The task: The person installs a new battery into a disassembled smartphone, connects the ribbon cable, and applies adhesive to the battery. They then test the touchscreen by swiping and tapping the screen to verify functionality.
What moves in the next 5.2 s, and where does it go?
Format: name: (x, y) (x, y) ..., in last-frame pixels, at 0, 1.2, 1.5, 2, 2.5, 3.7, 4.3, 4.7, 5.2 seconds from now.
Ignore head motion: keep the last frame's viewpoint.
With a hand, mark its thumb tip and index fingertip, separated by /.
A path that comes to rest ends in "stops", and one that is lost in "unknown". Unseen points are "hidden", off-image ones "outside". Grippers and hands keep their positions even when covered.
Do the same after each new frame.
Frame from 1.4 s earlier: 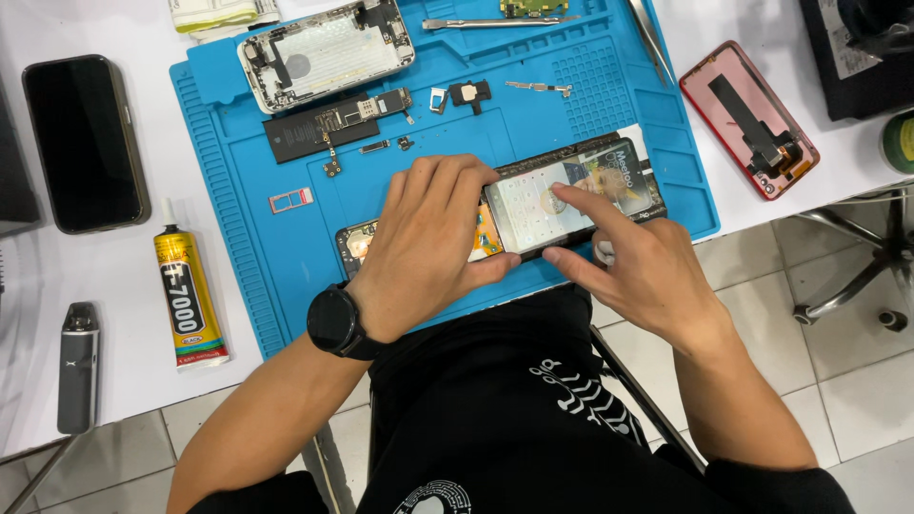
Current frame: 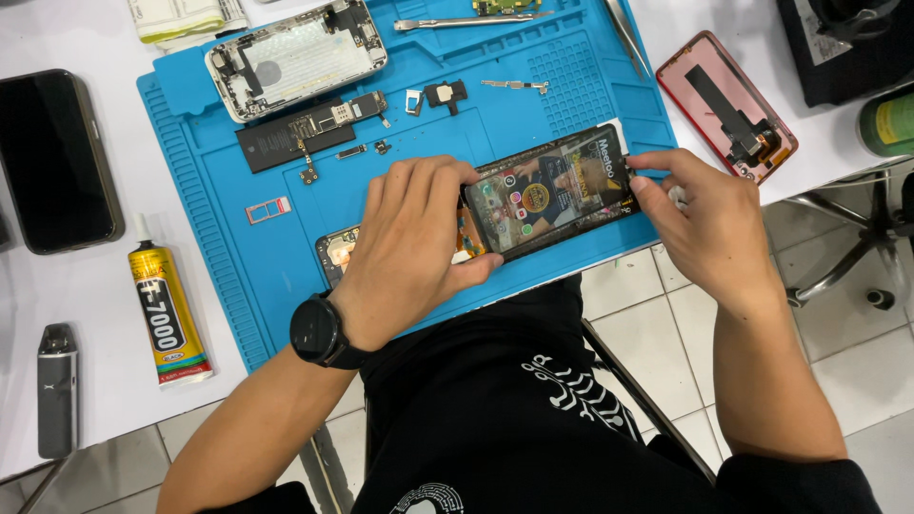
right hand: (642, 181)/(633, 166) (593, 214)/(580, 202) (576, 204)/(569, 167) (633, 205)/(629, 190) (571, 276)/(565, 257) (569, 238)/(575, 200) (591, 218)/(577, 193) (590, 238)/(575, 231) (579, 219)/(561, 212)

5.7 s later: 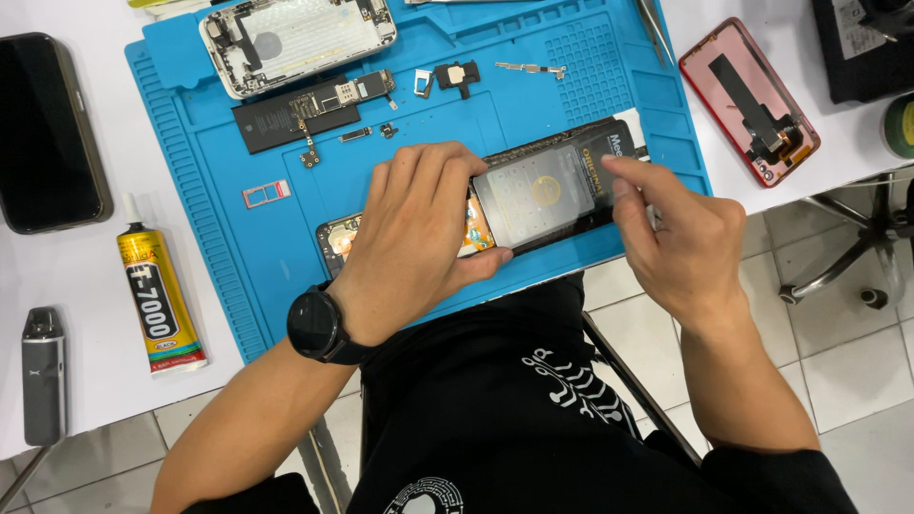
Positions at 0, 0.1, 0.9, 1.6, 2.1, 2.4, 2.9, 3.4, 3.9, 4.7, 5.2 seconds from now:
right hand: (629, 182)/(612, 167) (635, 185)/(616, 171) (649, 170)/(631, 159) (665, 198)/(661, 192) (538, 216)/(511, 198) (568, 211)/(550, 195) (593, 245)/(598, 259) (595, 240)/(583, 216) (552, 230)/(543, 195) (559, 219)/(546, 187) (564, 314)/(557, 307)

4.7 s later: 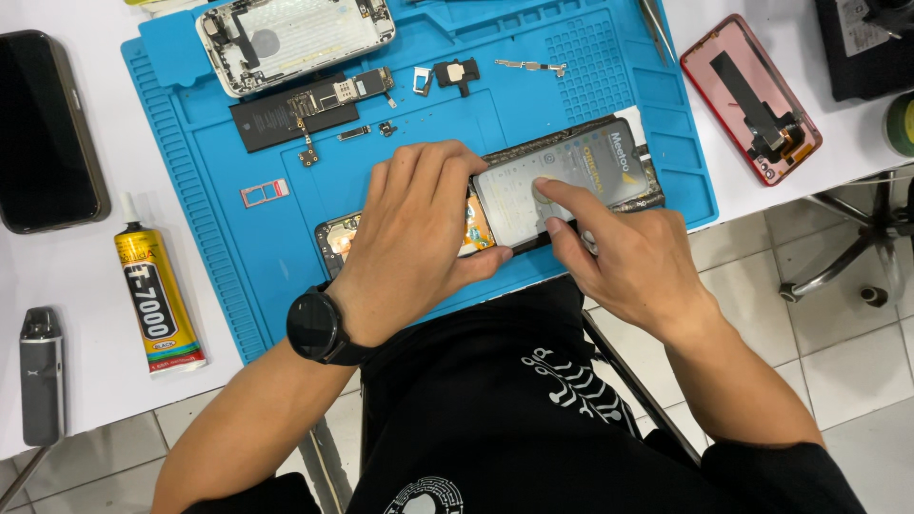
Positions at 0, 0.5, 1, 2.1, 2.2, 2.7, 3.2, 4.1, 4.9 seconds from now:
clear printed protective film: (564, 174) (568, 181) (568, 179) (566, 184) (557, 191) (534, 239) (530, 245) (534, 239) (566, 187)
right hand: (560, 218)/(547, 186) (565, 313)/(558, 306) (669, 170)/(659, 155) (605, 191)/(615, 194) (586, 209)/(593, 208) (543, 268)/(549, 280) (533, 276)/(548, 292) (540, 272)/(552, 290) (634, 204)/(632, 214)

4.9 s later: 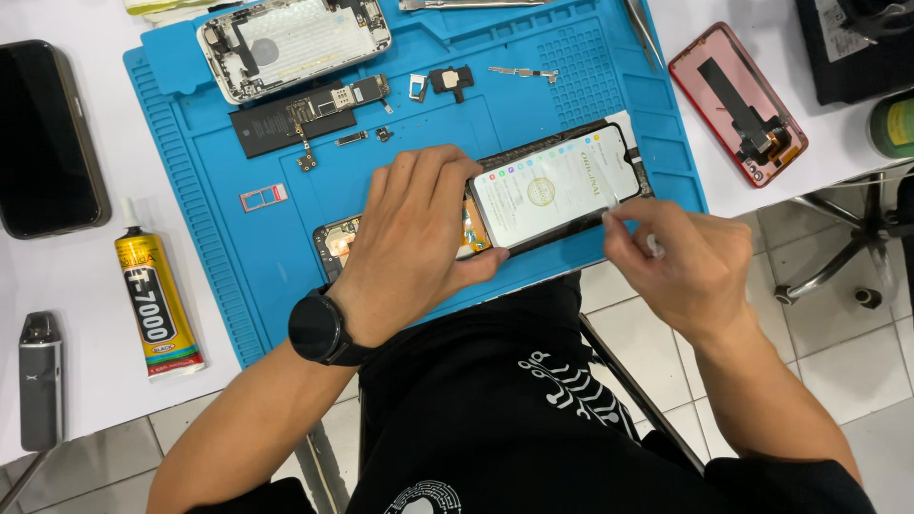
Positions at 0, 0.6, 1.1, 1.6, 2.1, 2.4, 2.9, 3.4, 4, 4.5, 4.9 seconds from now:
right hand: (625, 206)/(623, 216) (572, 248)/(569, 226) (583, 226)/(606, 190) (551, 230)/(574, 179) (544, 209)/(548, 168) (527, 237)/(536, 191) (575, 245)/(598, 196) (519, 250)/(540, 177) (518, 243)/(546, 164) (557, 289)/(577, 208) (516, 317)/(524, 235)

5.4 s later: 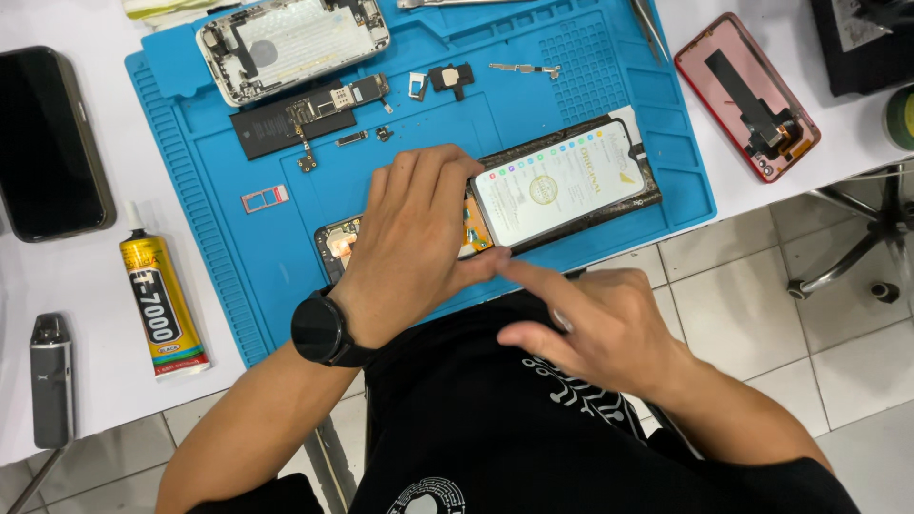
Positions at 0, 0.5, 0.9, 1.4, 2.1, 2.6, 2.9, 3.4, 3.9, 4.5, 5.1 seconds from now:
left hand: (495, 256)/(475, 178) (508, 255)/(487, 171) (495, 253)/(480, 189) (482, 259)/(473, 177) (485, 259)/(474, 178) (487, 260)/(476, 177) (488, 261)/(478, 185) (491, 262)/(485, 183) (497, 265)/(486, 209) (503, 265)/(489, 180) (512, 258)/(477, 160)
right hand: (499, 337)/(507, 262) (519, 327)/(525, 287) (535, 311)/(537, 273) (504, 289)/(512, 238) (502, 289)/(509, 238) (517, 324)/(527, 293) (523, 314)/(531, 285) (554, 282)/(561, 258) (557, 276)/(564, 254) (570, 260)/(575, 239) (676, 177)/(668, 173)

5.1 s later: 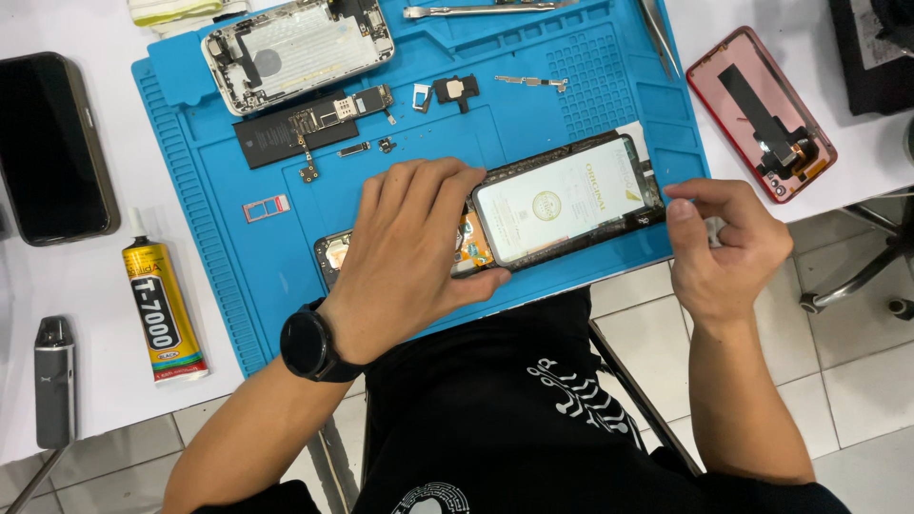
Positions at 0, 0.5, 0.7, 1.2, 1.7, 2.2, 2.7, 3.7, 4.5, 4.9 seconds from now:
right hand: (685, 197)/(677, 191) (668, 201)/(661, 190) (668, 201)/(663, 189) (664, 200)/(659, 189) (662, 199)/(657, 189) (662, 199)/(656, 189) (639, 210)/(620, 198) (588, 198)/(552, 190) (554, 251)/(556, 203) (552, 257)/(556, 206)

